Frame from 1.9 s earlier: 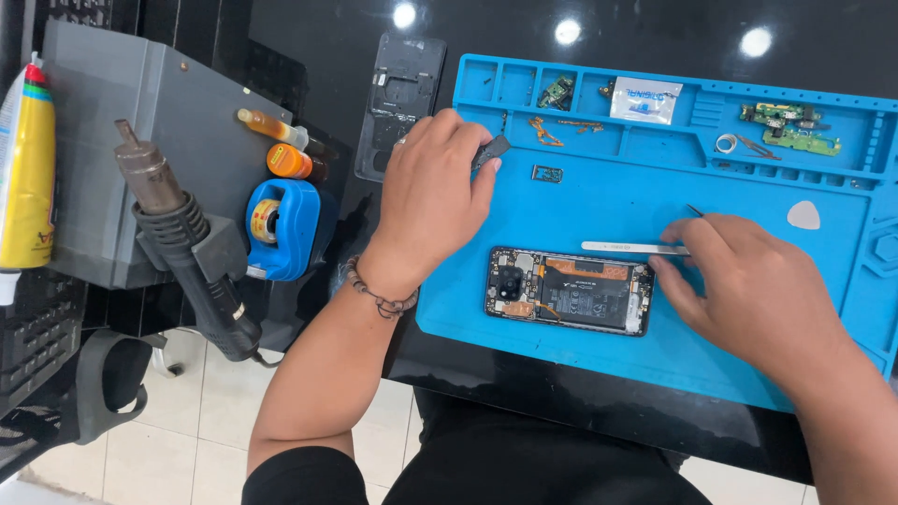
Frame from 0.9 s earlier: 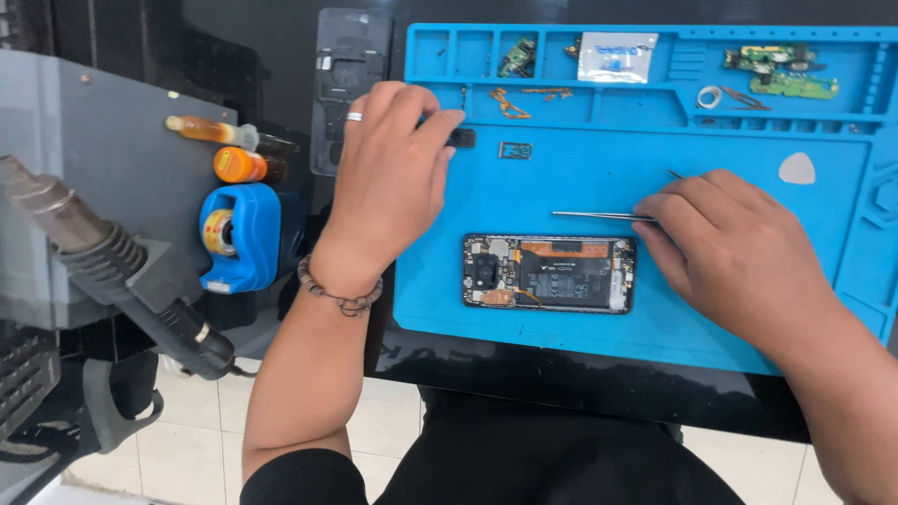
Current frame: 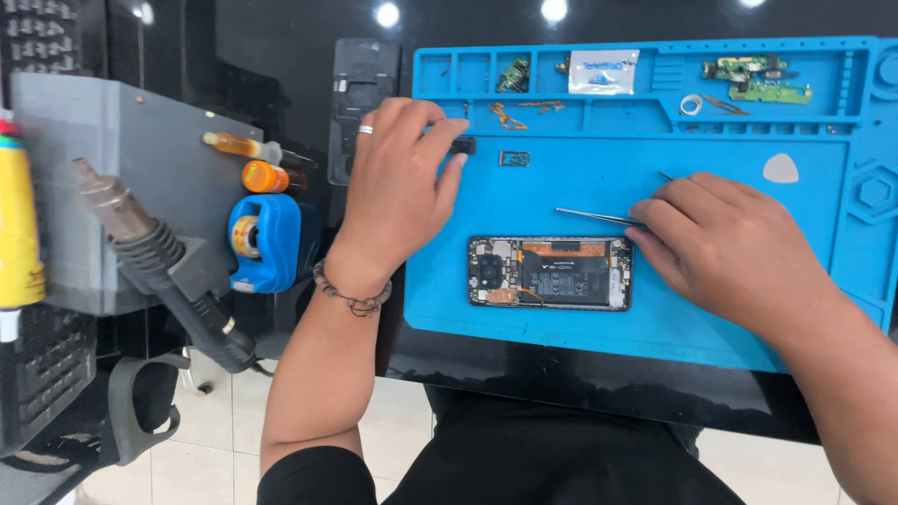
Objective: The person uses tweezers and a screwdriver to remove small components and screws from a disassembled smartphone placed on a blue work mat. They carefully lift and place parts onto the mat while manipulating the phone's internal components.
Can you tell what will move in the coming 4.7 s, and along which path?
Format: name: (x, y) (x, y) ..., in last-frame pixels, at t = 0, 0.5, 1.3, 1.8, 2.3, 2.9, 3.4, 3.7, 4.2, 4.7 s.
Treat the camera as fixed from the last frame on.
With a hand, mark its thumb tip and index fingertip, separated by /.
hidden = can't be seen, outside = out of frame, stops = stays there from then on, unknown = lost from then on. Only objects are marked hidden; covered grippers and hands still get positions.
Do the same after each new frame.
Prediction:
left hand: (463, 155)/(463, 125) (497, 243)/(500, 257) (511, 256)/(508, 269) (516, 261)/(513, 274) (514, 260)/(509, 270) (508, 261)/(508, 272) (514, 268)/(512, 281) (515, 269)/(513, 279) (515, 264)/(512, 273) (515, 263)/(511, 272)
right hand: (632, 231)/(644, 217) (607, 261)/(610, 250) (620, 267)/(619, 258) (623, 269)/(624, 263) (623, 272)/(627, 267) (627, 270)/(630, 264) (630, 272)/(632, 266) (629, 271)/(632, 265) (627, 269)/(632, 263) (622, 266)/(630, 258)

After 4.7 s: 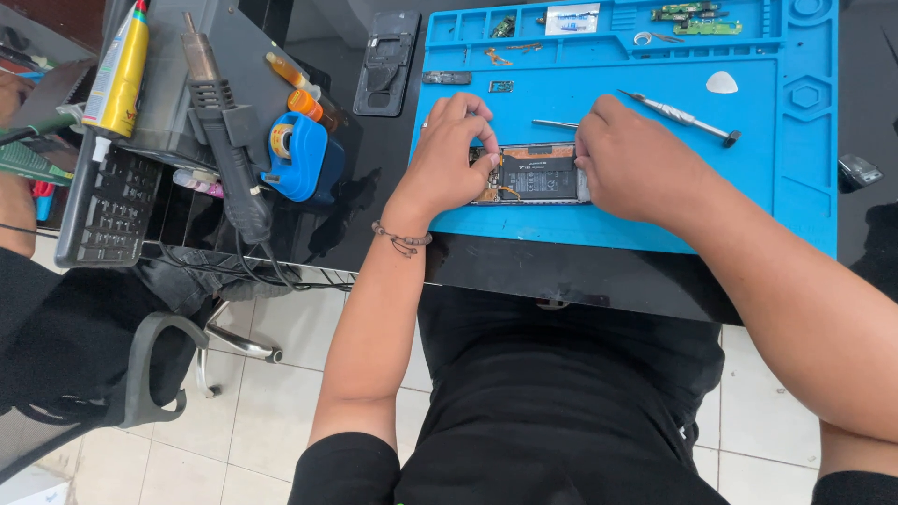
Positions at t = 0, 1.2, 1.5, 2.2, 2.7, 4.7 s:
black flex ribbon cable: (537, 166) (539, 162) (539, 166) (546, 131) (542, 129) (569, 72)
left hand: (495, 159)/(490, 161) (496, 160)/(494, 159) (495, 157)/(492, 159) (495, 135)/(492, 139) (500, 140)/(499, 132) (529, 87)/(528, 73)
right hand: (585, 158)/(594, 156) (590, 157)/(598, 158) (589, 158)/(594, 159) (598, 121)/(595, 117) (593, 121)/(596, 120) (632, 68)/(633, 64)

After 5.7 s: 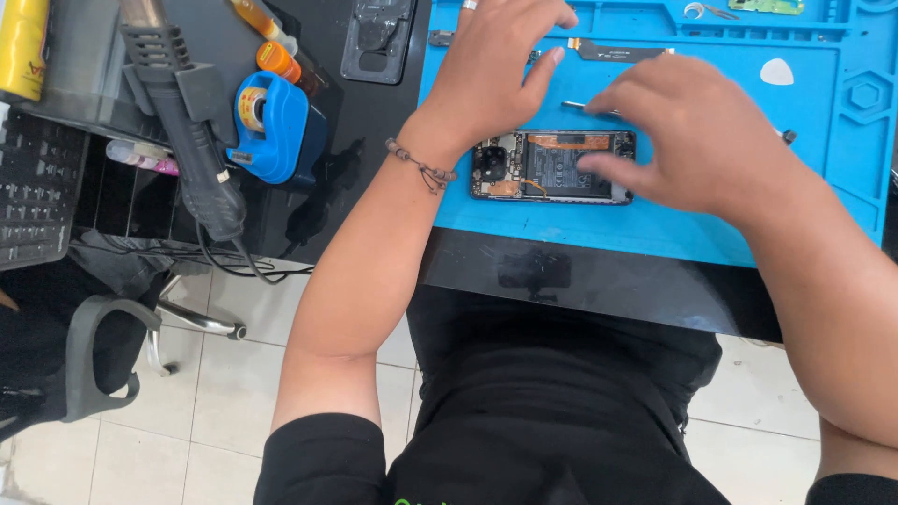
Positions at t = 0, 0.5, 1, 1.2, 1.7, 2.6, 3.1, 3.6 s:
opened smartphone: (553, 166) (551, 164) (573, 121) (617, 46) (605, 66) (643, 76) (640, 104) (641, 111)
left hand: (560, 51)/(568, 34) (549, 18)/outside outside outside (599, 71)/outside (630, 104)/(646, 30) (635, 116)/(642, 30) (644, 118)/(658, 38)
right hand: (588, 169)/(593, 113) (569, 218)/(574, 121) (587, 172)/(615, 81) (635, 83)/(680, 2) (659, 55)/(670, 28) (673, 51)/(685, 43) (653, 66)/(661, 71) (662, 67)/(660, 69)

